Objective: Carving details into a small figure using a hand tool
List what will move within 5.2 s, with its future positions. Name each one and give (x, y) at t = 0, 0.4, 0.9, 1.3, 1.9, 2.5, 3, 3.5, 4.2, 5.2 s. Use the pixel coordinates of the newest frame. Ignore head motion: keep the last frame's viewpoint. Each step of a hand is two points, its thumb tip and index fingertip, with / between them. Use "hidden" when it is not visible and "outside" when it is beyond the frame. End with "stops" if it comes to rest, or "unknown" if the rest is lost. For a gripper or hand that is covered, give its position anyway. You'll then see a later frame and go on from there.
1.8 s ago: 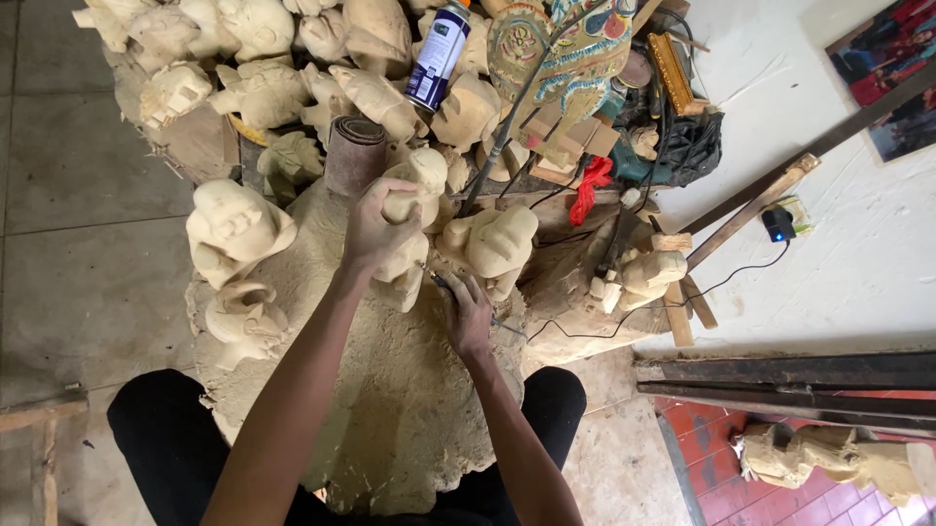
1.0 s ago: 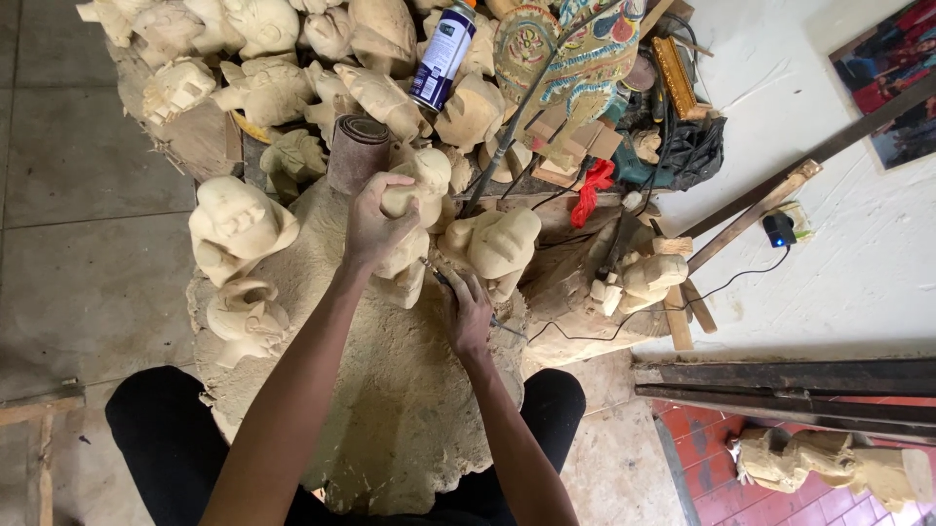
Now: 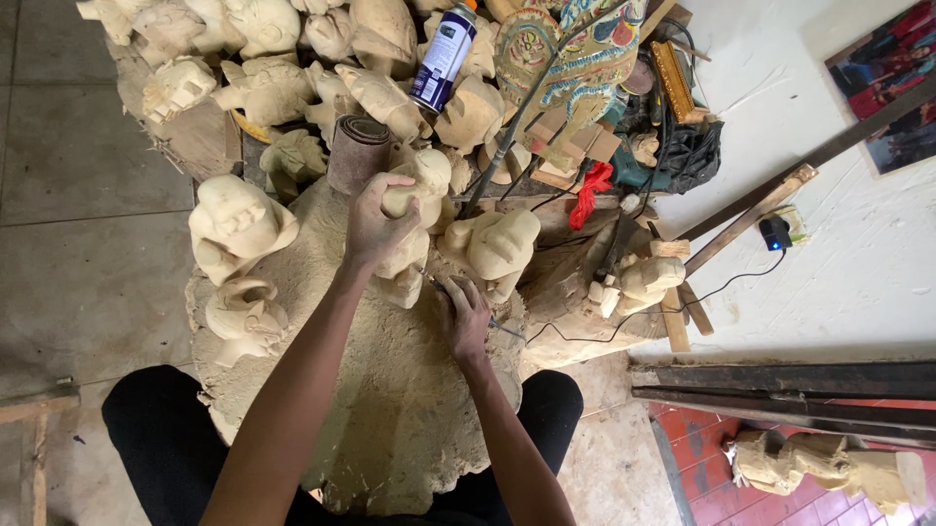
small pale wooden figurine: (404, 250) (404, 250) (405, 251) (405, 251) (403, 251) (405, 252) (407, 253) (401, 253) (395, 250) (376, 252)
left hand: (420, 208)/(417, 185) (421, 208)/(417, 184) (420, 209)/(417, 186) (421, 209)/(418, 185) (420, 208)/(417, 184) (422, 210)/(419, 187) (423, 215)/(420, 191) (413, 222)/(405, 195) (420, 231)/(406, 210) (400, 249)/(384, 202)

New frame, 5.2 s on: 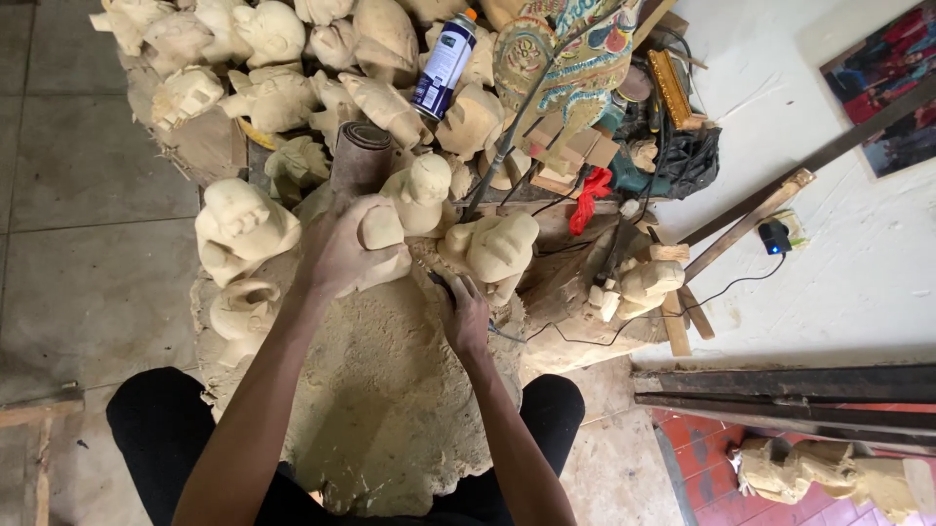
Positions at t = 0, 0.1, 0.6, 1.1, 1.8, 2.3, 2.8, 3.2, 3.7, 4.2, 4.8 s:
left hand: (401, 249)/(386, 202) (406, 243)/(389, 200) (423, 237)/(395, 197) stops

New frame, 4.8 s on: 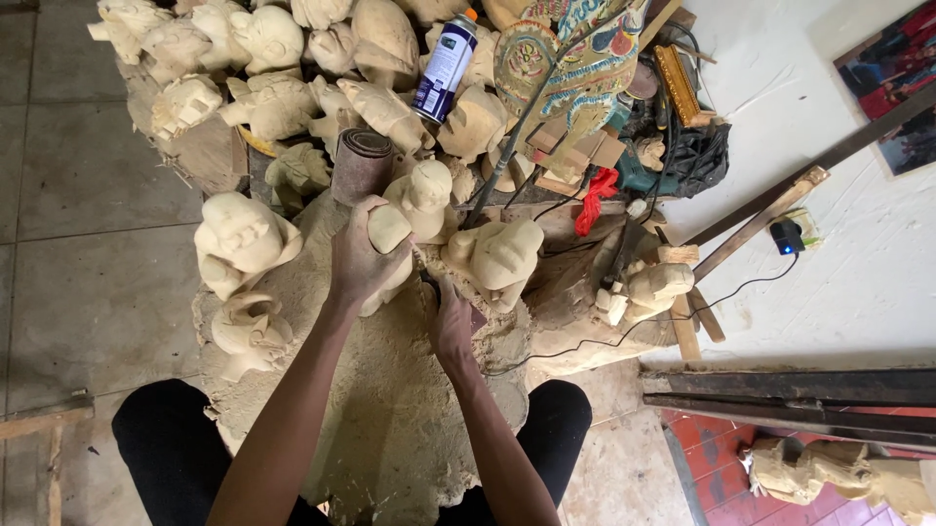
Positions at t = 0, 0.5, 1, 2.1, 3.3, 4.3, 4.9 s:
left hand: (419, 242)/(387, 203) (414, 238)/(384, 200) (410, 231)/(378, 195) (393, 225)/(359, 191) stops

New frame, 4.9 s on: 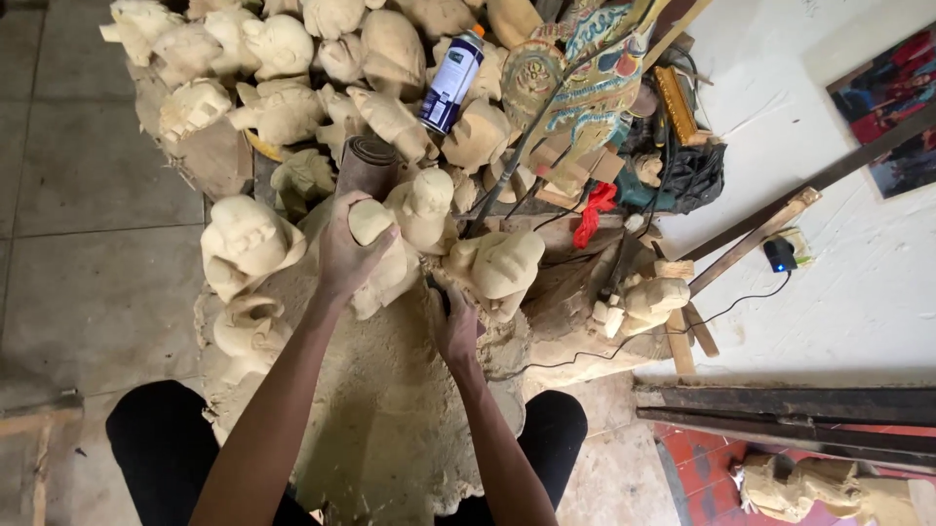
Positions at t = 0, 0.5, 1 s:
left hand: (397, 232)/(367, 199) (416, 262)/(396, 216) (419, 268)/(402, 222)

